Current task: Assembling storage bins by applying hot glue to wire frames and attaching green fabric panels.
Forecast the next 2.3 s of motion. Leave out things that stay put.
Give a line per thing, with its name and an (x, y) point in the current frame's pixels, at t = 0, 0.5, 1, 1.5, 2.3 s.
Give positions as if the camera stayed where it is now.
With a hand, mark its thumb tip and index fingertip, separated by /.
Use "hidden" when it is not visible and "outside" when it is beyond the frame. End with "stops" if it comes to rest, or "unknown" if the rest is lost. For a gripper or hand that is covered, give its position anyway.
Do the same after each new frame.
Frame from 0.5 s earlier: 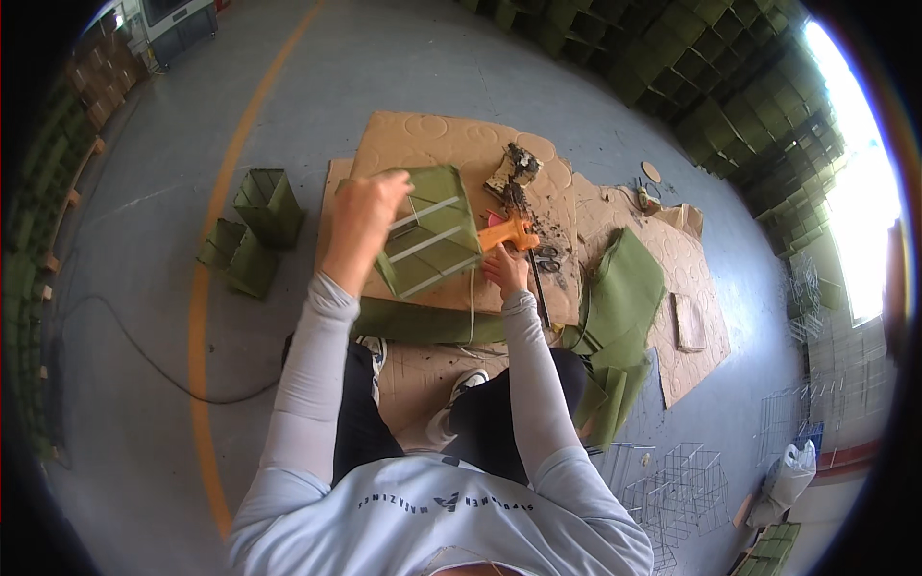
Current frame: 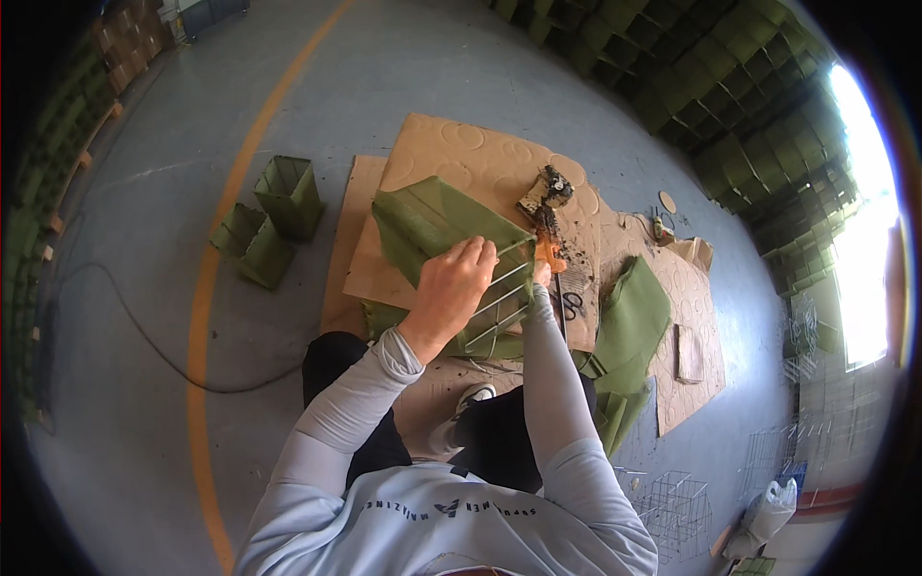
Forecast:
green fabric-covered wire frame bin: (454, 259) (437, 217) (460, 241) (463, 260) (458, 263)
orange hot glue gun: (547, 242) (574, 222) (594, 304) (515, 375) (484, 384)
left hand: (492, 263)/(488, 247) (416, 166)/(408, 157) (445, 187)/(436, 175) (451, 212)/(445, 200) (443, 212)/(437, 199)
right hand: (514, 250)/(525, 264) (560, 242)/(552, 237) (575, 333)/(575, 306) (496, 407)/(497, 383) (467, 415)/(465, 397)

